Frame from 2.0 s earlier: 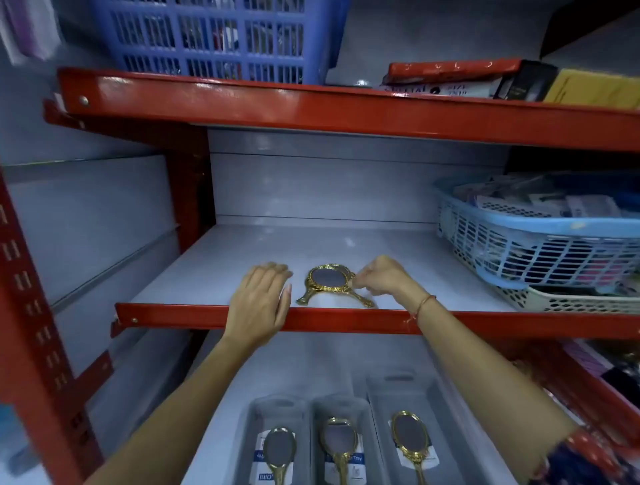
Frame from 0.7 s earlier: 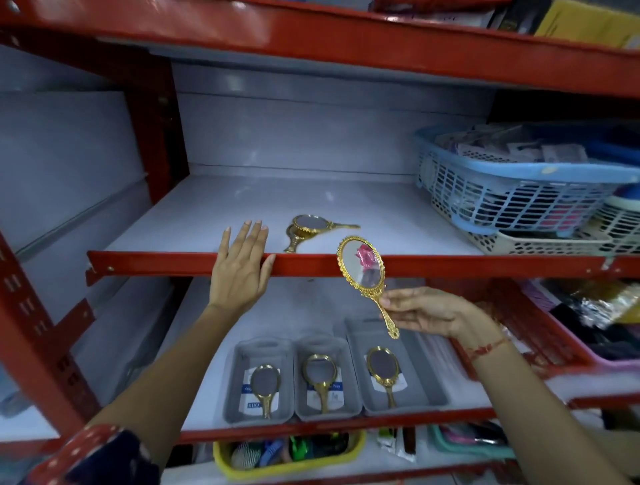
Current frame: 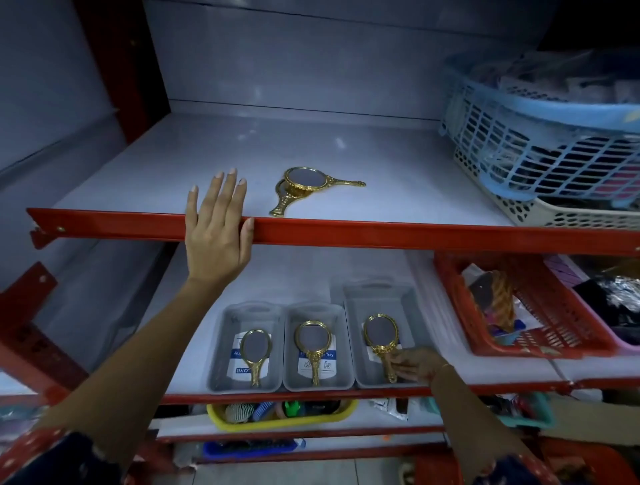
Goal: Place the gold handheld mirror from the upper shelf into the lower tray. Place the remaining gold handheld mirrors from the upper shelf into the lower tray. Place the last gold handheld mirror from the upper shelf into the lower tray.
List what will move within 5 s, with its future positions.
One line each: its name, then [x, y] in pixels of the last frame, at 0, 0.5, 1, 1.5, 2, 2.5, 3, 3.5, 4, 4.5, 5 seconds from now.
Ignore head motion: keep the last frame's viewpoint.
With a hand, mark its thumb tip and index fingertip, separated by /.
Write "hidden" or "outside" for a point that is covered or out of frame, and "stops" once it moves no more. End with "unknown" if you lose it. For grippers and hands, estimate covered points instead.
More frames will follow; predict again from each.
round gold hand mirror: [313, 179] [313, 179] [313, 179] [314, 180] [322, 152] [315, 305] [314, 339] [312, 344] stops
small oval gold hand mirror: [286, 195] [286, 195] [286, 195] [286, 195] [286, 195] [286, 195] [286, 195] [286, 195] [286, 195] [291, 187] [290, 164]
left hand: [247, 211]/[236, 177] [247, 210]/[235, 174] [245, 213]/[236, 179] [245, 211]/[236, 176] [245, 212]/[238, 178] [245, 215]/[240, 181] [245, 213]/[240, 179] [247, 214]/[241, 178] [247, 216]/[240, 181] [246, 217]/[240, 182] [244, 223]/[242, 189]
right hand: [389, 363]/[388, 363] [383, 332]/[387, 328] [347, 172]/[345, 168] [330, 185]/[332, 181] [342, 172]/[335, 168] [336, 330]/[332, 322] [311, 356]/[319, 356] [322, 356]/[326, 352] [314, 187]/[315, 188] [297, 201]/[313, 198] [302, 192]/[304, 184]

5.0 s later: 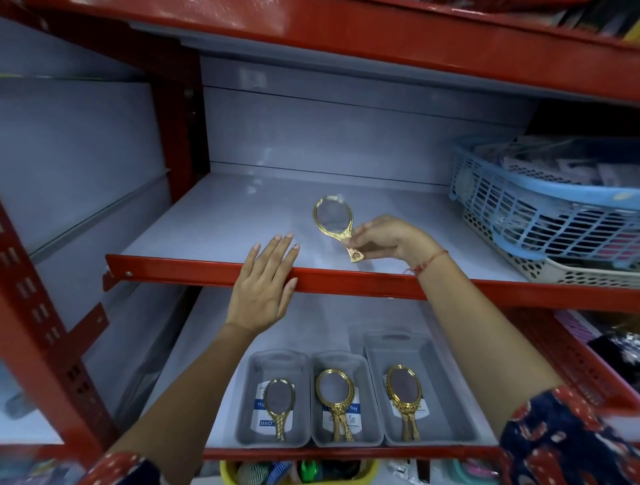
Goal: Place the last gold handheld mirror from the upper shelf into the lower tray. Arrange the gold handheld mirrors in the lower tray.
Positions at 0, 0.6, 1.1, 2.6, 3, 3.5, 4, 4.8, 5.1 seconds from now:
small oval gold hand mirror: [336, 223] [303, 354] [281, 396] [279, 402] stops
left hand: [291, 272]/[290, 242] [263, 300]/[256, 261] [271, 359]/[265, 334] [324, 364]/[334, 392] [329, 370]/[337, 403] [347, 353]/[362, 389] [399, 367]/[403, 390] [406, 376]/[413, 406] [399, 370]/[423, 399]
right hand: [343, 247]/[345, 240] [310, 389]/[309, 379] [282, 407]/[282, 404] [352, 400]/[351, 399] [351, 407]/[356, 413] [375, 384]/[372, 392] [429, 405]/[428, 407] [424, 417]/[423, 421] [425, 406]/[422, 411]

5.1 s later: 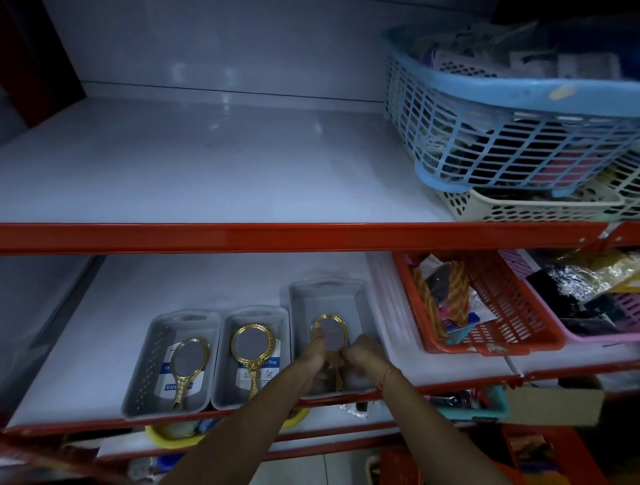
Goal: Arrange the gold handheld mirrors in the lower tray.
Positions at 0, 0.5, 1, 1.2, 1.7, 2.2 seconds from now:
round gold hand mirror: [253, 351] [251, 350] [252, 350] [250, 349] [249, 351] [222, 381]
left hand: [316, 323]/[341, 350] [226, 327]/[243, 342] [211, 322]/[245, 339] [214, 332]/[236, 354] [221, 334]/[239, 360] [213, 234]/[233, 240]
right hand: [343, 356]/[343, 360] [272, 331]/[263, 345] [270, 325]/[262, 338] [267, 339]/[259, 351] [264, 349]/[263, 362] [253, 205]/[233, 219]

